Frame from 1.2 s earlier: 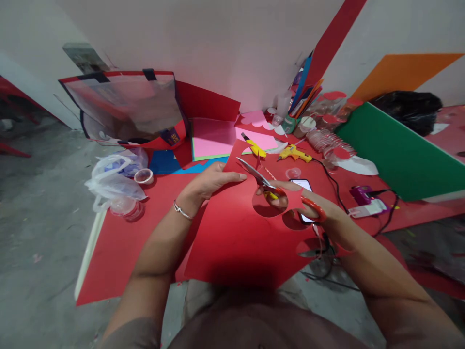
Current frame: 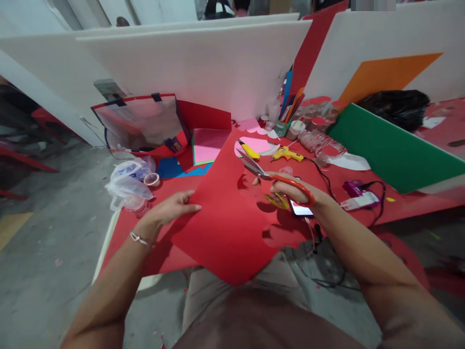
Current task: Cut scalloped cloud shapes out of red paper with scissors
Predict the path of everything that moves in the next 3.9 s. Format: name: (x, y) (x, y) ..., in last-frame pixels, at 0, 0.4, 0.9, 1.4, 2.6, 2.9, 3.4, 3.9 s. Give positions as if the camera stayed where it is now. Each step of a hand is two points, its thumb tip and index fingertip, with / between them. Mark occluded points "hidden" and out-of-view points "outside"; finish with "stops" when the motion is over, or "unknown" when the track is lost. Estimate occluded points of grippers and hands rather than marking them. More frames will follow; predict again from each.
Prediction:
scissors with orange and yellow handles: hidden (271, 205) (273, 220) (280, 229) (266, 197) (256, 193) (281, 166) (252, 208)
red paper sheet with round cutouts: (229, 211) (205, 225) (214, 240) (214, 243) (206, 228) (197, 224) (192, 210) (193, 207)
left hand: (206, 209)/(209, 201) (200, 192)/(204, 182) (258, 252)/(262, 247) (246, 209)/(264, 214) (251, 226)/(242, 248) (248, 221)/(241, 237) (225, 190)/(230, 210) (221, 175)/(231, 199)

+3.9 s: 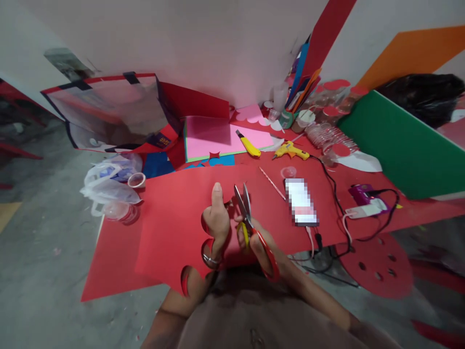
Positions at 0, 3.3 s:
scissors with orange and yellow handles: (250, 225) (253, 194)
red paper sheet with round cutouts: (182, 223) (226, 223)
left hand: (215, 184)/(226, 209) (239, 168)/(219, 172)
right hand: (250, 236)/(236, 225) (247, 194)/(240, 192)

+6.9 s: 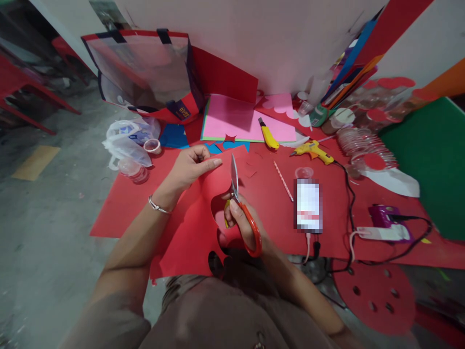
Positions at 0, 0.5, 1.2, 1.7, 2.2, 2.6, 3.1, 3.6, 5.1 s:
scissors with orange and yellow handles: (237, 201) (237, 201) (237, 203) (235, 205) (232, 210) (230, 212) (229, 213) stops
red paper sheet with round cutouts: (198, 218) (198, 218) (195, 219) (193, 220) (189, 217) stops
left hand: (226, 163)/(203, 166) (226, 163)/(202, 166) (226, 164)/(202, 168) (222, 166)/(202, 169) (216, 171)/(200, 171) (214, 171)/(200, 173) (214, 172)/(200, 174) (210, 172)/(198, 173) (214, 174)/(201, 175)
right hand: (230, 201)/(224, 207) (230, 201)/(222, 205) (229, 203)/(223, 207) (228, 206)/(221, 210) (224, 208)/(219, 216) (222, 211)/(218, 219) (222, 213)/(216, 221) stops

